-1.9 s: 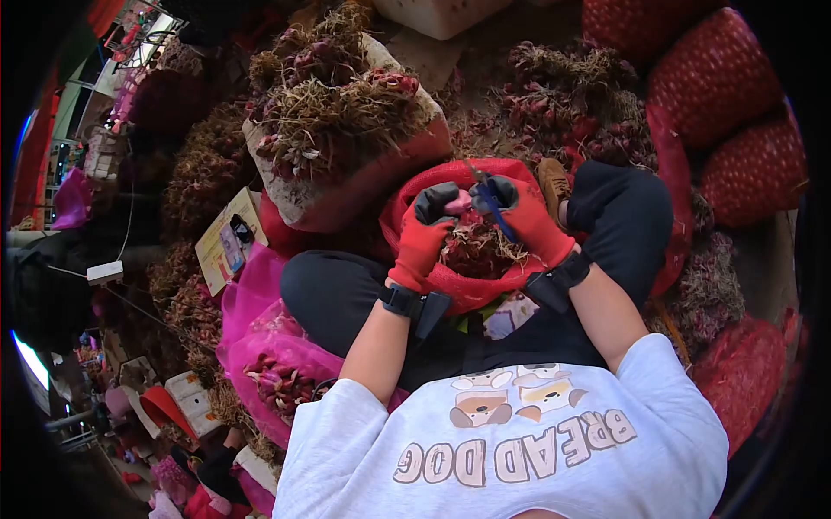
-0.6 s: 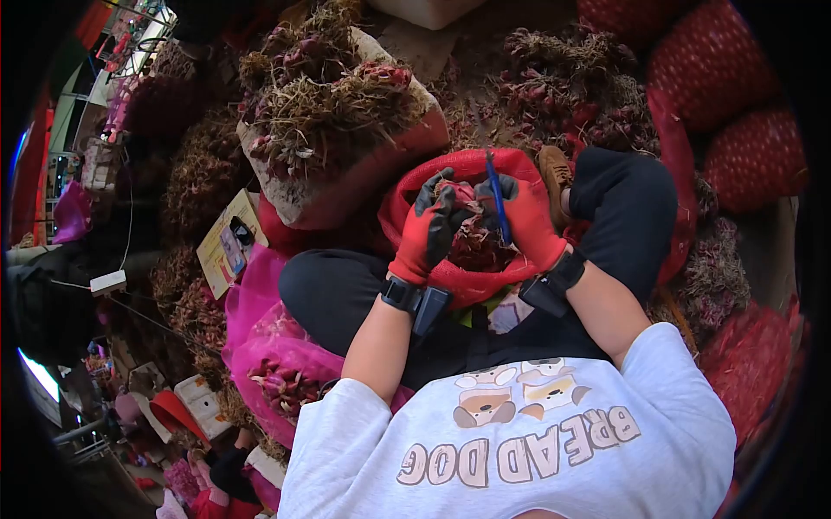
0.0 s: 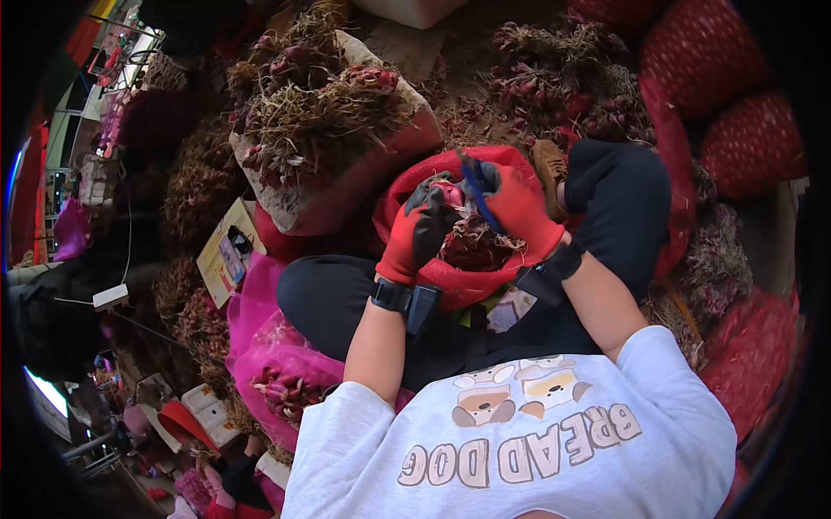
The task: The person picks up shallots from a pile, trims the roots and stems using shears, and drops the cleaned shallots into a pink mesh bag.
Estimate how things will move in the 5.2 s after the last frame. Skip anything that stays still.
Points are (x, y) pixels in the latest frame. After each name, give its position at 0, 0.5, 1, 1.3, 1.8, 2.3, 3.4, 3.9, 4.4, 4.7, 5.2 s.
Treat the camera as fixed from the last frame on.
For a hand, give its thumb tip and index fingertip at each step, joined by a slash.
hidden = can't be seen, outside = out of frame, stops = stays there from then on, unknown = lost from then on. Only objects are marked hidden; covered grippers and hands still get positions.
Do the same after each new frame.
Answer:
blue-handled shears: (470, 179) (457, 179) (499, 136) (469, 182) (477, 202) (478, 201) (474, 196) (474, 203) (471, 190) (470, 187) (482, 176)
purple shallot cluster: (451, 195) (446, 198) (446, 206) (419, 192) (403, 185) (405, 186) (412, 187) (411, 186) (428, 191) (409, 186) (412, 186)
left hand: (451, 209)/(453, 185) (454, 206)/(448, 179) (438, 208)/(447, 191) (401, 196)/(413, 180) (385, 189)/(403, 170) (387, 187)/(410, 168) (423, 194)/(399, 163) (423, 198)/(399, 167) (440, 200)/(420, 171) (421, 195)/(399, 169) (421, 195)/(408, 167)
right hand: (467, 192)/(467, 182) (464, 205)/(464, 184) (493, 160)/(493, 143) (475, 200)/(486, 188) (484, 213)/(495, 206) (490, 214)/(503, 209) (484, 214)/(493, 202) (488, 223)/(498, 209) (482, 208)/(491, 201) (479, 211)/(489, 192) (489, 198)/(495, 184)

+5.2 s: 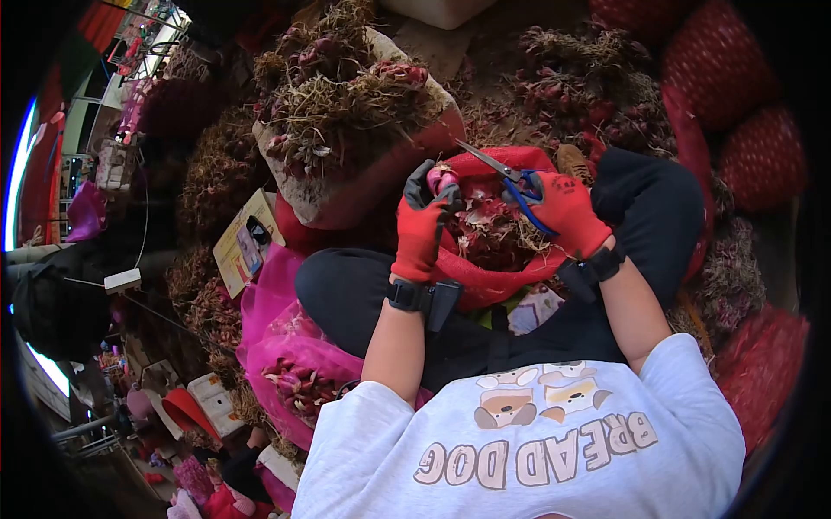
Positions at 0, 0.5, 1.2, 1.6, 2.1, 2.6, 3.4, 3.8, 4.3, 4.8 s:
blue-handled shears: (510, 175) (502, 161) (513, 158) (516, 165) (511, 170) (505, 186) (494, 185) (496, 197) (532, 161) (515, 172)
purple shallot cluster: (441, 180) (477, 195) (485, 200) (491, 201) (472, 185) (493, 197) (476, 202) (472, 203) (496, 189) (470, 182)
left hand: (450, 190)/(437, 162) (481, 214)/(480, 191) (466, 199)/(466, 184) (488, 214)/(487, 193) (473, 203)/(473, 187) (487, 215)/(487, 190) (480, 208)/(479, 195) (484, 210)/(477, 204) (490, 215)/(490, 201) (483, 207)/(465, 181)
right hand: (517, 197)/(523, 183) (495, 195)/(488, 190) (508, 200)/(496, 189) (505, 194)/(496, 178) (507, 198)/(499, 185) (497, 210)/(494, 188) (499, 212)/(498, 193) (501, 210)/(500, 192) (508, 194)/(504, 177) (505, 196)/(500, 183)

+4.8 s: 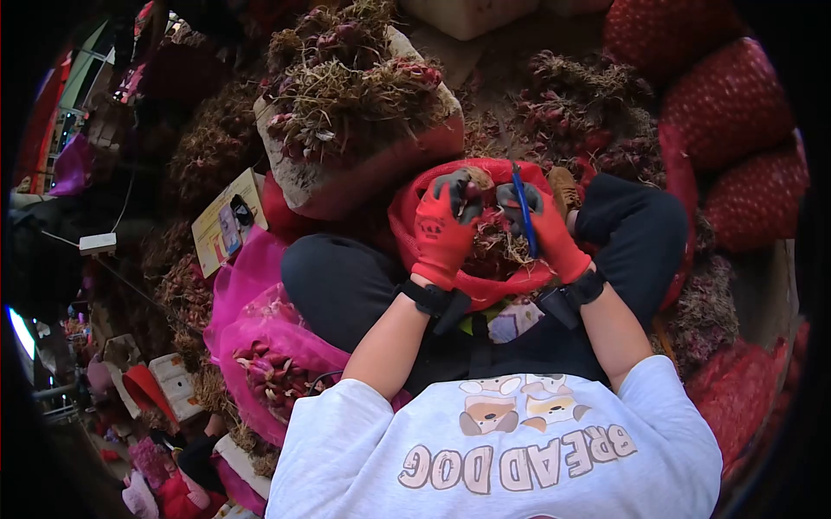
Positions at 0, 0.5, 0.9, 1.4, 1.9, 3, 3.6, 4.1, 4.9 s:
blue-handled shears: (518, 182) (506, 181) (501, 183) (536, 219) (523, 224) (533, 238) (531, 245) (533, 244) (524, 240)
purple shallot cluster: (473, 186) (481, 202) (479, 196) (459, 184) (474, 201) (468, 208) (474, 210) (470, 205) (491, 210)
left hand: (482, 211)/(469, 184) (483, 223)/(475, 189) (479, 213)/(480, 195) (437, 177)/(445, 191) (452, 191)/(462, 202) (459, 211)/(462, 194) (475, 230)/(471, 199) (458, 203)/(468, 196) (482, 208)/(490, 205)
right hand: (506, 203)/(502, 190) (491, 204)/(492, 187) (493, 205)/(489, 196) (531, 258)/(550, 225) (514, 263)/(542, 227) (529, 272)/(556, 249) (536, 271)/(552, 259) (531, 275)/(544, 254) (531, 264)/(548, 256)

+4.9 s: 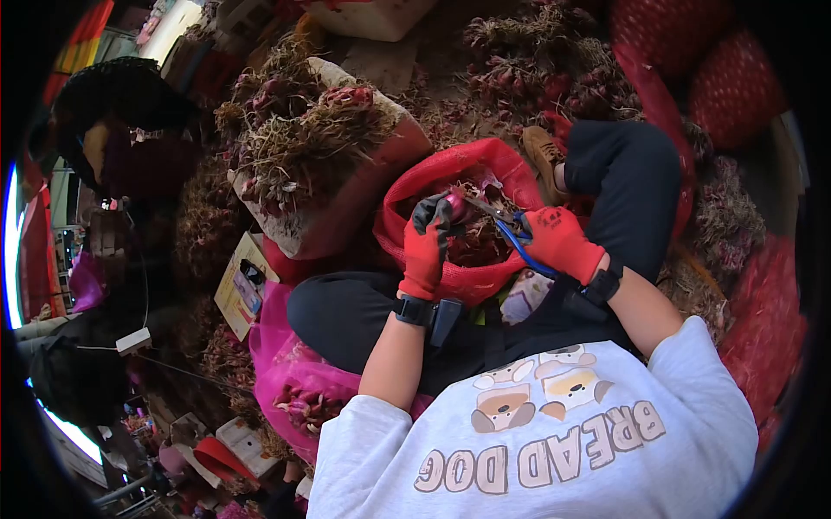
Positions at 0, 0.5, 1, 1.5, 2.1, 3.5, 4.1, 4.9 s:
purple shallot cluster: (452, 204) (457, 209) (439, 203) (449, 212) (452, 217) (454, 224) (445, 209) (443, 206)
left hand: (441, 205)/(451, 199) (454, 214)/(461, 211) (438, 213)/(441, 198) (461, 230)/(464, 213) (448, 217)/(457, 217) (455, 220)/(464, 219) (444, 222)/(447, 194) (448, 219)/(443, 190)
right hand: (514, 240)/(530, 226) (505, 241)/(528, 223) (506, 246)/(527, 215) (506, 252)/(522, 221) (511, 247)/(523, 232) (505, 249)/(528, 236) (515, 239)/(533, 220) (518, 229)/(532, 207)

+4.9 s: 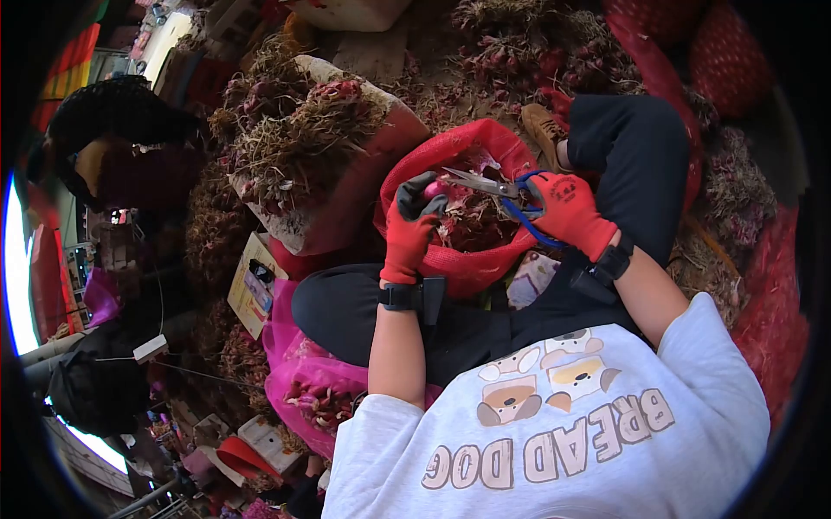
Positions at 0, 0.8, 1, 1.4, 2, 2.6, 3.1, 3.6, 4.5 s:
blue-handled shears: (509, 191) (511, 152) (503, 154) (511, 171) (515, 173) (521, 183) (519, 185) (520, 191) (512, 167)
purple shallot cluster: (435, 192) (475, 197) (473, 193) (434, 196) (439, 211) (445, 221) (444, 217) (450, 220) (432, 190)
left hand: (441, 206)/(434, 176) (480, 218)/(475, 184) (483, 215)/(477, 185) (418, 188)/(445, 189) (426, 199)/(446, 203) (440, 209)/(460, 210) (448, 218)/(458, 213) (454, 219)/(460, 215) (419, 192)/(433, 173)
right hand: (515, 211)/(529, 187) (501, 182)/(494, 180) (496, 186)/(487, 181) (517, 198)/(532, 175) (549, 175)/(532, 147) (564, 182)/(542, 156) (550, 193)/(544, 170) (553, 200)/(542, 176) (544, 181)/(535, 155)

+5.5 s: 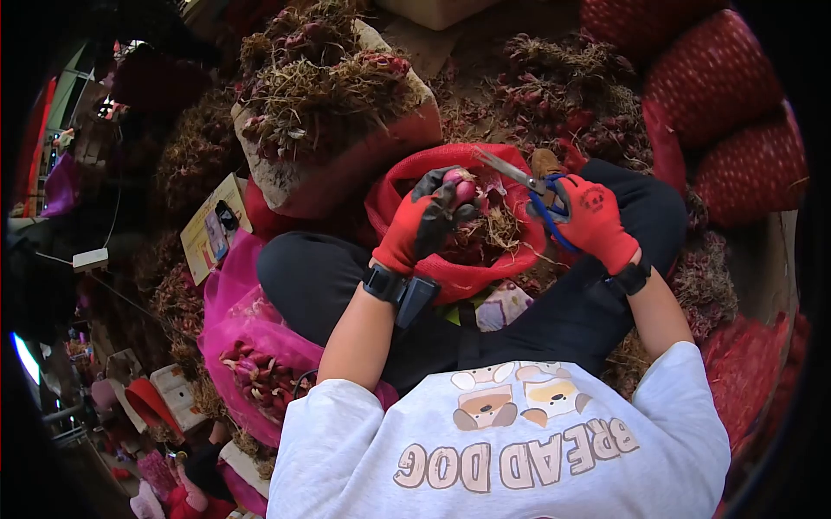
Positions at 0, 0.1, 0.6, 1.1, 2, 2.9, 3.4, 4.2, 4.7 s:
blue-handled shears: (538, 187) (532, 196) (529, 196) (533, 192) (531, 185) (526, 191) (511, 201) (490, 144) (469, 159)
purple shallot cluster: (460, 186) (456, 181) (456, 183) (459, 184) (457, 180) (454, 175) (442, 188) (242, 361) hidden
left hand: (466, 204)/(470, 185) (460, 194)/(463, 178) (466, 201)/(464, 179) (468, 208)/(466, 183) (437, 182)/(453, 161) (446, 181)/(448, 155) (442, 196)/(450, 180) (244, 380)/(232, 338) (262, 412)/(243, 400)
right hand: (542, 210)/(555, 190) (544, 217)/(554, 192) (553, 230)/(557, 194) (545, 217)/(557, 193) (536, 215)/(546, 195) (527, 220)/(530, 203) (532, 225)/(539, 211) (497, 156)/(479, 177) (456, 170)/(454, 181)

